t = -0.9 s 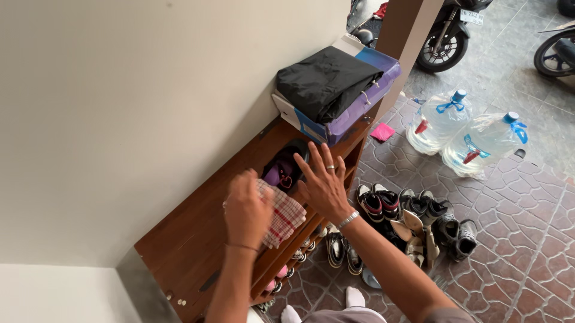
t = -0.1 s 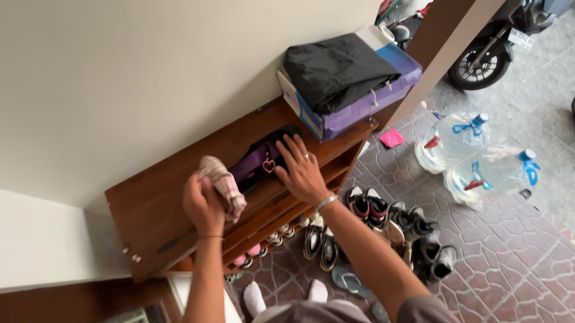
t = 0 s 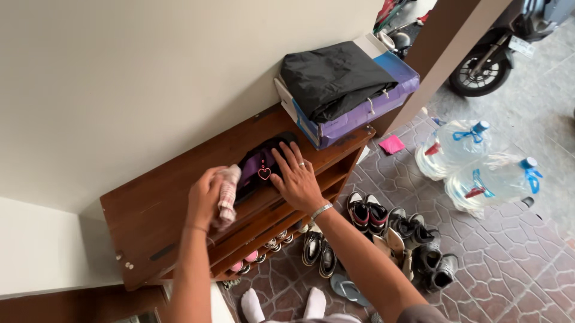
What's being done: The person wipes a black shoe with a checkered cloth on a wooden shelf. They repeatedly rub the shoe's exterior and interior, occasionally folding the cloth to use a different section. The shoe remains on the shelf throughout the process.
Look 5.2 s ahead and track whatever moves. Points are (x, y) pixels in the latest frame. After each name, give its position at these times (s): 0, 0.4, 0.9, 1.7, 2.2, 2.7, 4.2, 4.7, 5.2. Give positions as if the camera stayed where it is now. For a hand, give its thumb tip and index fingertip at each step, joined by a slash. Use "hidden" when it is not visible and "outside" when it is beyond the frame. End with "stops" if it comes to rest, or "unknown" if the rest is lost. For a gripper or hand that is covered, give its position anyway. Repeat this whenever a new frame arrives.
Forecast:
pink checkered cloth: (227, 195) (226, 189) (224, 189) (219, 189) (256, 174) (228, 198) (253, 170) (254, 164) (296, 136)
left hand: (218, 174)/(222, 168) (215, 159)/(218, 158) (227, 190)/(222, 178) (208, 188)/(209, 182) (256, 175)/(257, 166) (222, 201)/(216, 192) (251, 163)/(249, 152) (251, 148)/(249, 135) (255, 182)/(245, 149)
right hand: (271, 175)/(276, 149) (273, 174)/(278, 150) (273, 172)/(279, 149) (273, 172)/(279, 150) (277, 176)/(282, 154) (277, 176)/(281, 154) (273, 182)/(286, 151) (278, 170)/(298, 145) (295, 158)/(296, 139)

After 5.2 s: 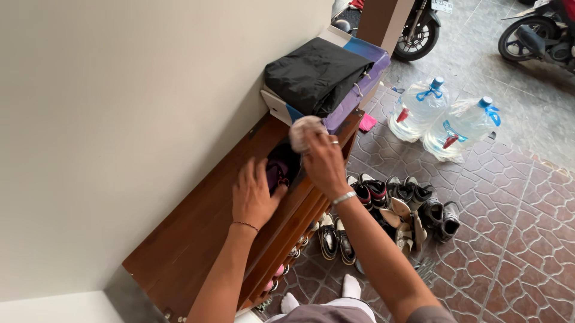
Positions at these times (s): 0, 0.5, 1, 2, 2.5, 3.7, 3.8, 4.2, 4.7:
pink checkered cloth: (305, 132) (302, 164) (297, 152) (298, 170) (290, 150) (302, 172) (304, 173) (331, 178) (275, 159)
left hand: (282, 188)/(261, 160) (287, 191)/(269, 161) (285, 191)/(268, 163) (285, 189)/(268, 163) (278, 187)/(266, 175) (273, 173)/(268, 175) (273, 171)/(267, 174) (274, 169)/(270, 174) (272, 169)/(273, 174)
right hand: (311, 153)/(307, 134) (294, 184)/(301, 172) (297, 153)/(294, 135) (301, 179)/(299, 160) (292, 152)/(288, 137) (279, 158)/(275, 158) (288, 161)/(285, 160) (321, 160)/(317, 158) (251, 152)/(244, 153)

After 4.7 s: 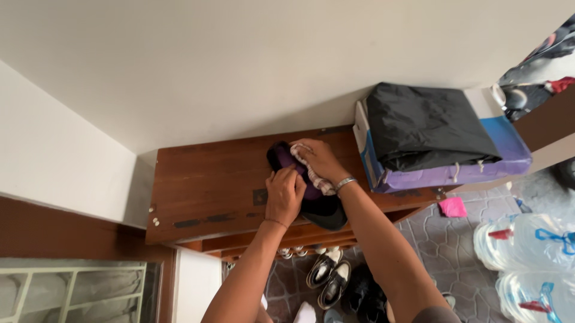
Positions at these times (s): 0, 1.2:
right hand: (298, 148)/(293, 144) (316, 148)/(312, 152)

